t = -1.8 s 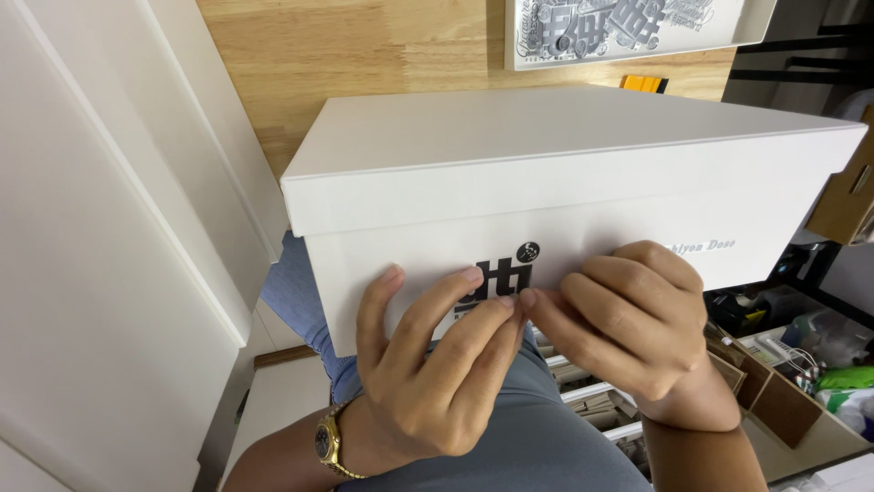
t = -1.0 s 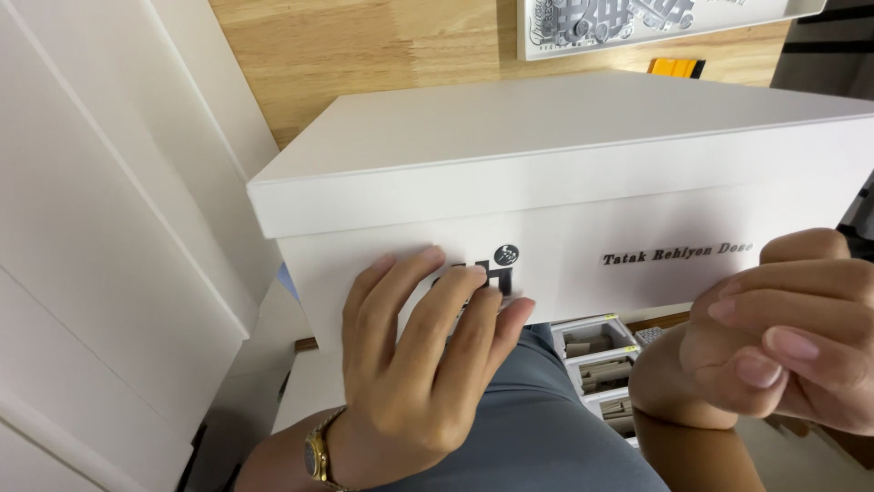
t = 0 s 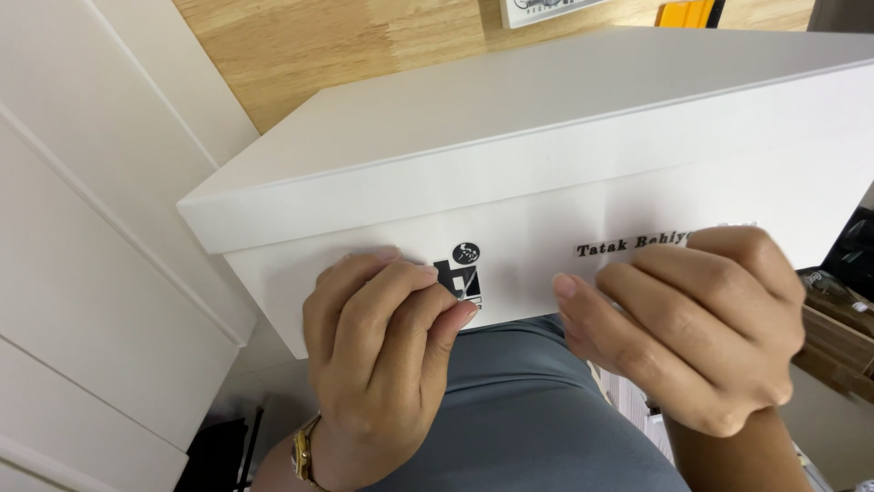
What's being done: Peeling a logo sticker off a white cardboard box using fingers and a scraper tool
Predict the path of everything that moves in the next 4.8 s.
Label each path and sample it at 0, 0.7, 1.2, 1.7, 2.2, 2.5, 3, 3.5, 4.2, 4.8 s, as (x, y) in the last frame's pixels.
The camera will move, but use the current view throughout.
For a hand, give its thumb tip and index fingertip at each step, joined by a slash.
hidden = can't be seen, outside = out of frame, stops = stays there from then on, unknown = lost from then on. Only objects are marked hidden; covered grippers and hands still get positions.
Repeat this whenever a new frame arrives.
left hand: (463, 308)/(444, 291) (490, 303)/(446, 293) (472, 293)/(453, 294) (467, 298)/(456, 307) (465, 301)/(456, 315) stops
right hand: (580, 299)/(563, 285) (495, 292)/(483, 302) (530, 307)/(530, 281) (495, 299)/(491, 273) (498, 302)/(483, 268) (498, 298)/(486, 266) (498, 304)/(483, 269) (494, 284)/(479, 265) (512, 286)/(474, 265) (506, 303)/(498, 265)

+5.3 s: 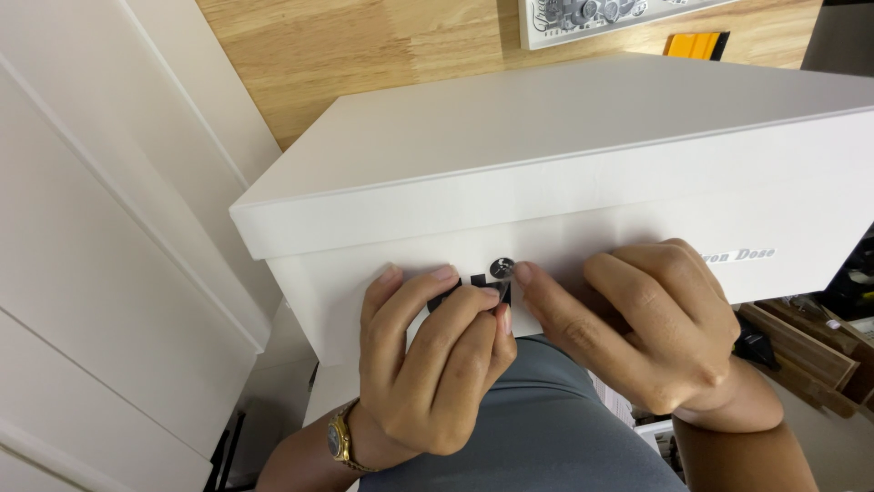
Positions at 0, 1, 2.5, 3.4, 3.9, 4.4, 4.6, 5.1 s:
white lidded cardboard box: (564, 193) (565, 194) (499, 203) (484, 203) (480, 201) (459, 205) (465, 206) (553, 201)
clear logo sticker film: (490, 284) (493, 284) (479, 288) (478, 288) (475, 288) (453, 288) (453, 290) (487, 287)
left hand: (503, 315)/(487, 328) (502, 318)/(486, 332) (459, 345)/(471, 367) (460, 328)/(462, 369) (455, 325)/(457, 371) (449, 334)/(458, 364) (446, 318)/(464, 340) (483, 311)/(493, 322)
right hand: (540, 288)/(526, 270) (545, 286)/(537, 264) (513, 250)/(513, 283) (510, 256)/(515, 282) (508, 253)/(514, 283) (503, 293)/(538, 275) (642, 329)/(664, 317) (607, 309)/(619, 270)

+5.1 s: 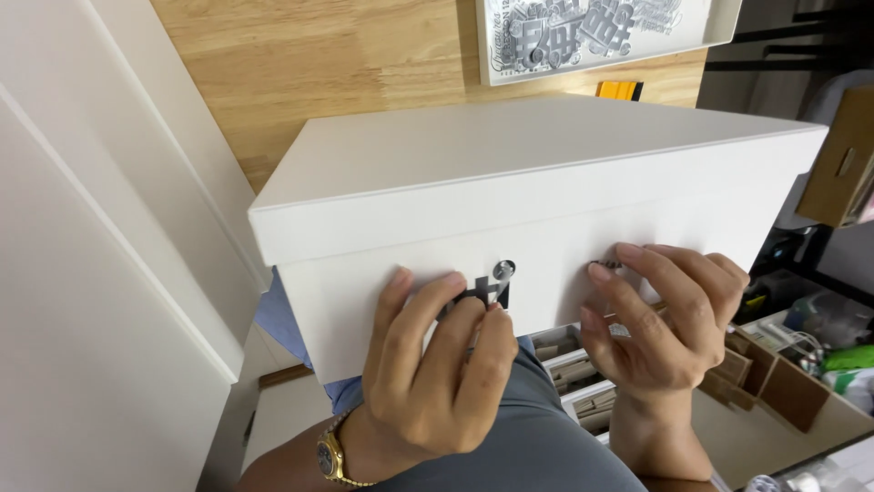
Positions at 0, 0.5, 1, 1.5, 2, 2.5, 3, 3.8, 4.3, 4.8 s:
white lidded cardboard box: (539, 212) (577, 212) (365, 305) (508, 234) (560, 242) (556, 243) (557, 243) (562, 234) stops
orange scraper with black edge: (620, 92) (620, 92) (620, 92) (779, 176) (558, 336) (549, 332) (556, 344) (567, 340) (599, 321) (674, 251)
clear logo sticker film: (492, 288) (497, 286) (316, 391) (420, 304) (477, 308) stops
left hand: (491, 310)/(498, 321) (505, 309)/(521, 290) (355, 406)/(314, 382) (421, 311)/(415, 303) (474, 318)/(479, 327) (471, 323)/(477, 335) (466, 322)/(478, 333) (472, 322)/(470, 339) (471, 323)/(467, 343) (471, 324)/(464, 346)
right hand: (587, 307)/(593, 273) (751, 311)/(739, 309) (520, 147)/(539, 135) (745, 187)/(814, 180) (543, 339)/(575, 303) (534, 335)/(567, 299) (545, 350)/(568, 316) (554, 356)/(571, 318) (576, 336)/(626, 297) (626, 266)/(702, 218)

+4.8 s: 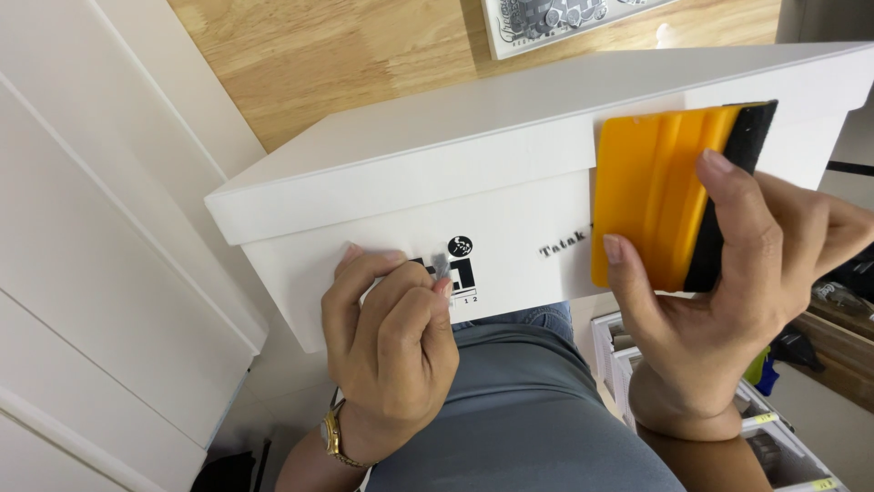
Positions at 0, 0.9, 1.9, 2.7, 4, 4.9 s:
clear logo sticker film: (441, 268) (441, 260) (438, 262) (434, 264) (424, 273) (427, 273)
left hand: (435, 286)/(431, 307) (481, 289)/(454, 271) (438, 282)/(434, 291) (435, 285)/(426, 296) (425, 298)/(435, 286) (441, 302)/(447, 296)
right hand: (618, 222)/(706, 158) (642, 321)/(683, 286) (473, 381)/(490, 356) stops

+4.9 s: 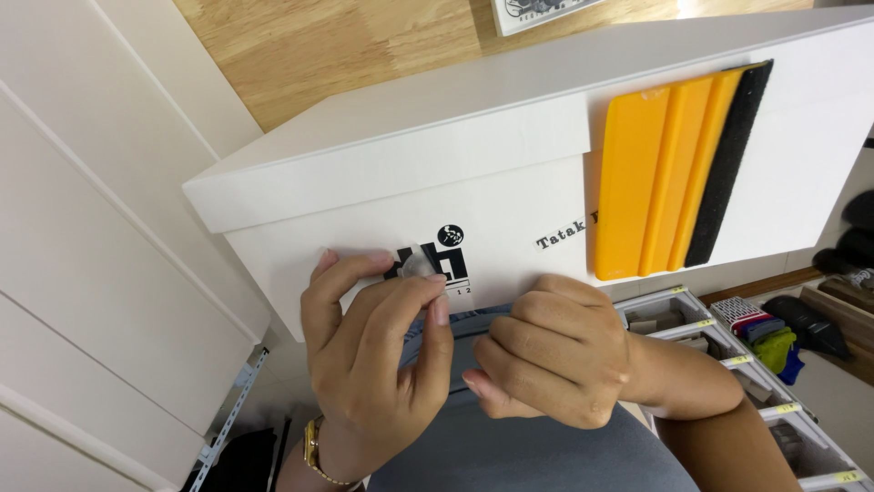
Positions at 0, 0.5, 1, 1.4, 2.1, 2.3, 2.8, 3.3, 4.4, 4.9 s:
left hand: (432, 296)/(438, 289) (427, 301)/(425, 294) (424, 303)/(421, 294) (425, 303)/(416, 299) (418, 303)/(413, 316) (416, 303)/(407, 310) (416, 301)/(407, 314) (414, 304)/(407, 317) stops

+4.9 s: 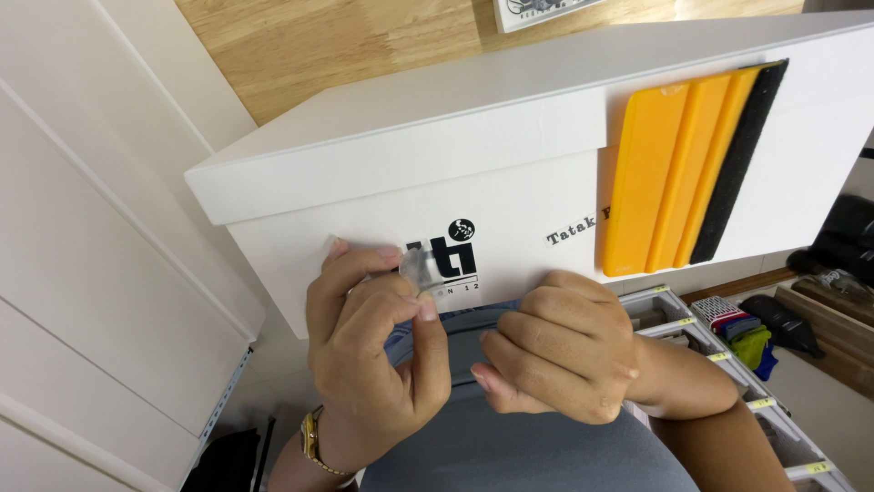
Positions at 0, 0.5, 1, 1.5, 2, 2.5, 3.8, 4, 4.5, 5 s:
left hand: (416, 301)/(412, 315) (414, 302)/(408, 314) (416, 301)/(421, 295) (438, 290)/(446, 276) (418, 287)/(419, 287) (416, 284)/(416, 293) (408, 284)/(414, 297) (408, 287)/(413, 299) (405, 287)/(410, 305) (409, 292)/(412, 309)

